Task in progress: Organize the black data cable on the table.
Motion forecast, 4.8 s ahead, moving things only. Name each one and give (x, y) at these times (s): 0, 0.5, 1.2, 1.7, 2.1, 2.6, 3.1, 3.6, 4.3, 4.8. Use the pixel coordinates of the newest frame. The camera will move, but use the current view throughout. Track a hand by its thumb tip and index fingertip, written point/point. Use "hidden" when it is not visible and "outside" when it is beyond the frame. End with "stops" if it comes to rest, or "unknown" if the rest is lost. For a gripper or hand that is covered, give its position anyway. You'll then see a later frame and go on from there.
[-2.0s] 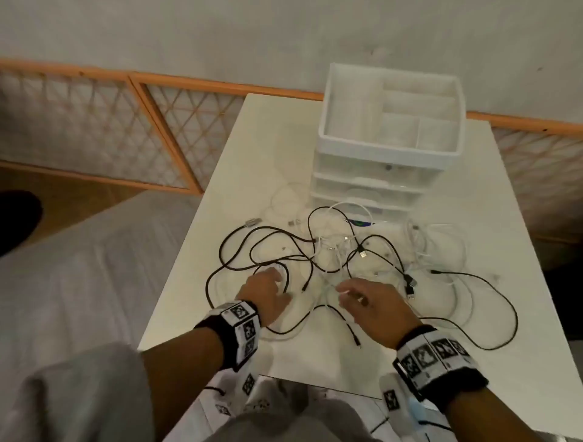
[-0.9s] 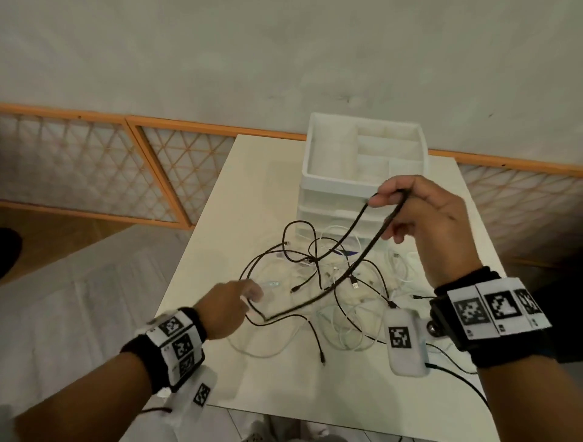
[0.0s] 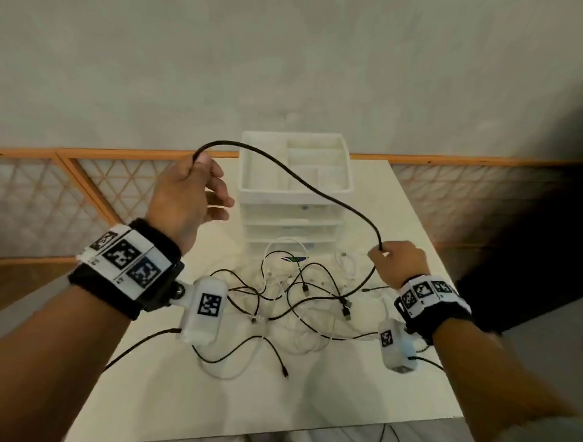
thick black data cable: (314, 190) (365, 211) (323, 254) (333, 261) (327, 270) (280, 271) (289, 259) (294, 256) (332, 265) (310, 274)
thin black data cable: (346, 338) (346, 338) (346, 338) (346, 338) (346, 338) (301, 233) (281, 239) (331, 211) (382, 138) (387, 173)
left hand: (203, 155)/(219, 174) (238, 224)/(235, 255) (259, 217)/(272, 224) (250, 282)/(254, 291) (230, 271)/(235, 278) (205, 244)/(201, 255) (242, 207)/(253, 218) (234, 173)/(233, 199) (309, 216)/(314, 237) (243, 218)/(245, 236)
right hand: (372, 250)/(374, 261) (416, 135)/(405, 131) (358, 231)/(364, 190) (347, 260)/(350, 247) (285, 315)/(291, 309) (309, 209)/(299, 207) (291, 198)/(277, 197) (336, 225)/(334, 234) (348, 143)/(336, 154) (418, 180)/(409, 192)

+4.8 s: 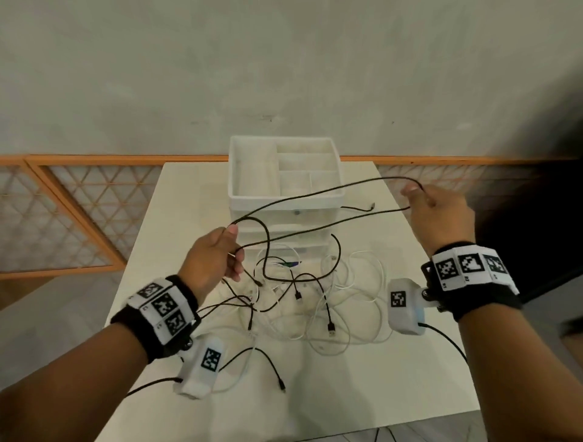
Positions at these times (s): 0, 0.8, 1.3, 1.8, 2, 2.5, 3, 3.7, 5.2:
thick black data cable: (305, 281) (310, 282) (311, 226) (337, 253) (332, 263) (295, 273) (289, 275) (301, 275) (317, 285)
thin black data cable: (383, 179) (344, 158) (318, 232) (324, 262) (318, 264) (281, 258) (288, 260) (302, 259) (296, 244)
black data cable: (255, 308) (255, 308) (255, 308) (255, 308) (255, 308) (255, 308) (255, 308) (255, 308) (297, 263)
left hand: (236, 227)/(238, 246) (240, 243)/(228, 267) (298, 203)/(280, 240) (239, 282)/(232, 303) (235, 264)/(233, 290) (223, 231)/(213, 252) (212, 229)/(219, 242) (222, 237)/(230, 249) (259, 225)/(262, 238)
right hand: (412, 184)/(402, 196) (374, 145)/(372, 138) (290, 245)/(292, 249) (342, 252)/(359, 220) (331, 262)/(370, 237) (303, 290)/(305, 272) (306, 275)/(322, 273) (320, 286)/(318, 274) (313, 252)/(305, 246)

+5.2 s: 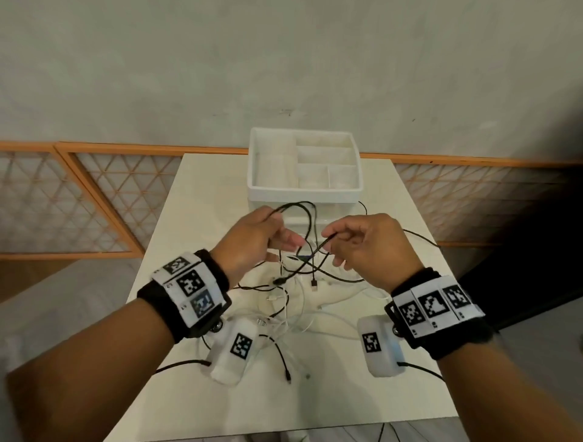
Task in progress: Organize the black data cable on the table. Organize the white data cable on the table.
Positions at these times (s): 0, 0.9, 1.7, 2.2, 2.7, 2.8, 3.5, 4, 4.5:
thick black data cable: (332, 276) (344, 270) (344, 270) (331, 274) (348, 262) (336, 204) (342, 254) (319, 234) (350, 251)
thin black data cable: (316, 232) (335, 244) (345, 247) (330, 292) (346, 236) (346, 246) (342, 266) (315, 241) (332, 239)
black data cable: (314, 253) (365, 143) (374, 94) (390, 179) (329, 226) (334, 210) (333, 252) (310, 236) (323, 249)
left hand: (278, 214)/(281, 227) (254, 213)/(251, 237) (303, 207)/(314, 216) (245, 226)/(245, 241) (288, 180)/(293, 209) (317, 185)/(318, 216) (281, 250)/(258, 270) (286, 254)/(267, 279) (283, 238)/(274, 260)
right hand: (330, 243)/(323, 237) (391, 157)/(378, 169) (344, 173)/(330, 187) (433, 171)/(424, 166) (352, 218)/(361, 171) (320, 218)/(319, 186) (353, 258)/(359, 216) (319, 248)/(331, 227) (316, 281)/(326, 271)

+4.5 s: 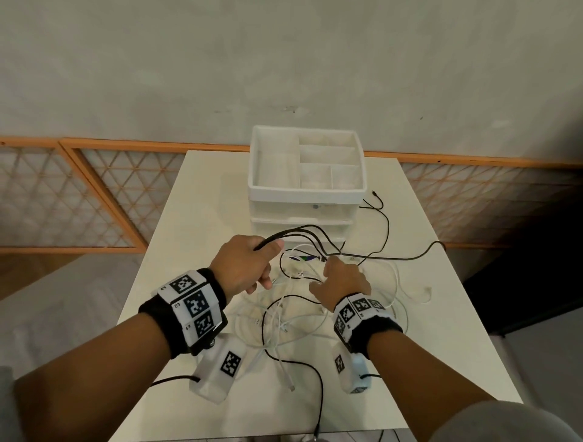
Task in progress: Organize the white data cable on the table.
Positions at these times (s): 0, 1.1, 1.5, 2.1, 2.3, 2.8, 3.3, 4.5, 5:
thick black data cable: (351, 255) (335, 275) (345, 269) (350, 270) (346, 281) (348, 259) (346, 272) (327, 277) (302, 234)
thin black data cable: (332, 242) (333, 245) (327, 245) (343, 242) (335, 258) (334, 237) (327, 260) (308, 248) (308, 235)
black data cable: (323, 252) (316, 262) (317, 263) (326, 261) (327, 277) (320, 247) (318, 269) (304, 264) (304, 236)
white data cable: (314, 278) (331, 191) (377, 229) (328, 191) (393, 141) (398, 176) (380, 217) (308, 259) (313, 237)
left hand: (282, 240)/(273, 262) (278, 236)/(286, 246) (258, 216)/(262, 232) (287, 211)/(290, 229) (276, 233)/(275, 253) (266, 209)/(266, 226) (256, 234)/(250, 255) (256, 242)/(254, 259) (298, 233)/(285, 257)
right hand: (317, 283)/(328, 273) (373, 146)/(369, 135) (389, 205)/(375, 198) (335, 186)/(326, 190) (419, 120)/(403, 127) (444, 152)/(429, 153) (409, 158)/(396, 161) (324, 252)/(319, 258) (311, 239)/(319, 223)

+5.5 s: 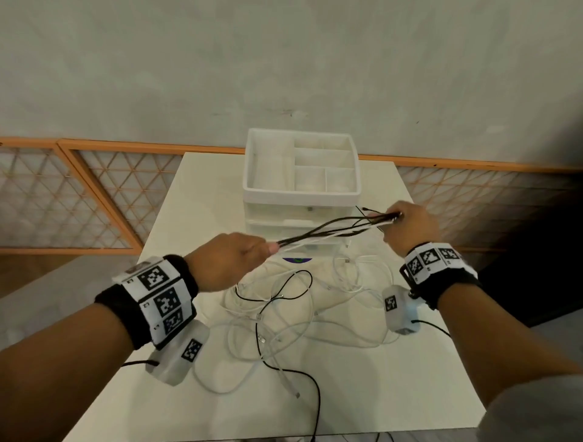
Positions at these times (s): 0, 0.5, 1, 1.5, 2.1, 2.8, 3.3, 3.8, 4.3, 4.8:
thick black data cable: (332, 231) (326, 236) (296, 251) (331, 269) (325, 265) (319, 255) (346, 260) (368, 252) (361, 253) (345, 249)
thin black data cable: (337, 221) (322, 224) (301, 251) (314, 261) (307, 247) (320, 231) (333, 281) (352, 266) (344, 274) (328, 259)
black data cable: (337, 230) (335, 230) (298, 252) (318, 270) (307, 263) (310, 243) (333, 253) (354, 240) (352, 243) (335, 237)
white data cable: (337, 237) (344, 241) (304, 255) (310, 270) (294, 252) (302, 222) (315, 219) (327, 216) (326, 224) (324, 232)
slim black data cable: (257, 328) (257, 328) (257, 328) (257, 328) (262, 350) (275, 236) (393, 182) (409, 205) (385, 174) (368, 160)
left hand: (276, 243)/(247, 264) (275, 249)/(251, 271) (283, 253)/(283, 266) (263, 275)/(254, 298) (258, 260)/(264, 270) (281, 233)/(282, 246) (272, 254)/(272, 267) (293, 228)/(297, 240) (296, 237)/(301, 249) (288, 222)/(269, 235)
right hand: (377, 220)/(383, 224) (369, 249)/(369, 209) (313, 253)/(314, 248) (309, 312)/(310, 292) (308, 322)/(305, 319) (346, 237)/(340, 207) (392, 155)/(390, 178) (388, 216)/(383, 181) (368, 177)/(367, 186) (391, 161)/(393, 153)

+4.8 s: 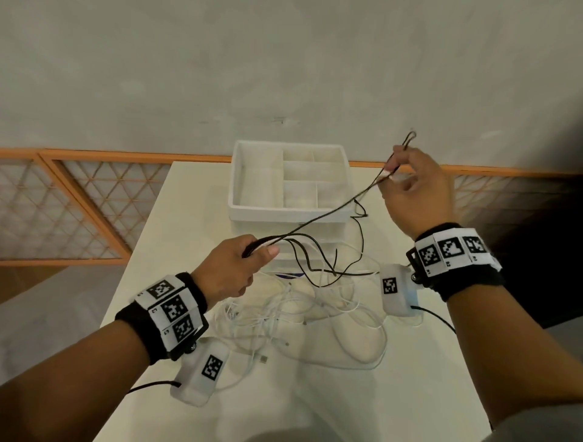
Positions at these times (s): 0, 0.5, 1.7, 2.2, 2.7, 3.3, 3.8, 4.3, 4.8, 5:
thick black data cable: (337, 272) (294, 251) (322, 257) (347, 270) (301, 230) (313, 257) (322, 281) (332, 267) (321, 276) (325, 274)
thin black data cable: (319, 284) (299, 254) (331, 254) (334, 272) (314, 230) (322, 269) (308, 281) (313, 266) (307, 283) (308, 281)
black data cable: (326, 260) (296, 253) (326, 256) (338, 266) (305, 235) (318, 260) (308, 270) (318, 252) (312, 266) (314, 264)
white data cable: (314, 255) (312, 264) hidden (343, 266) hidden hidden (313, 236) (310, 219) (308, 243) (309, 241)
slim black data cable: (355, 198) (299, 257) (331, 251) (344, 253) (295, 225) (305, 247) (298, 259) (304, 237) (303, 252) (306, 250)
white data cable: hidden hidden (352, 315) (352, 315) (290, 272) (306, 231) (349, 163) (351, 146) (367, 160) (371, 155)
left hand: (275, 244)/(255, 259) (303, 255)/(279, 269) (275, 287)/(261, 306) (271, 259)/(254, 280) (268, 232)/(275, 243) (268, 235)/(266, 256) (246, 224)/(242, 239) (249, 202)/(238, 221) (258, 230)/(246, 248) (265, 229)/(253, 247)
right hand: (384, 178)/(386, 169) (295, 280)/(307, 290) (341, 262)/(345, 243) (347, 324)/(348, 330) (302, 261)/(298, 269) (315, 233)/(313, 238) (393, 184)/(389, 188) (386, 191)/(376, 198) (402, 172)/(390, 179) (398, 189)/(392, 158)

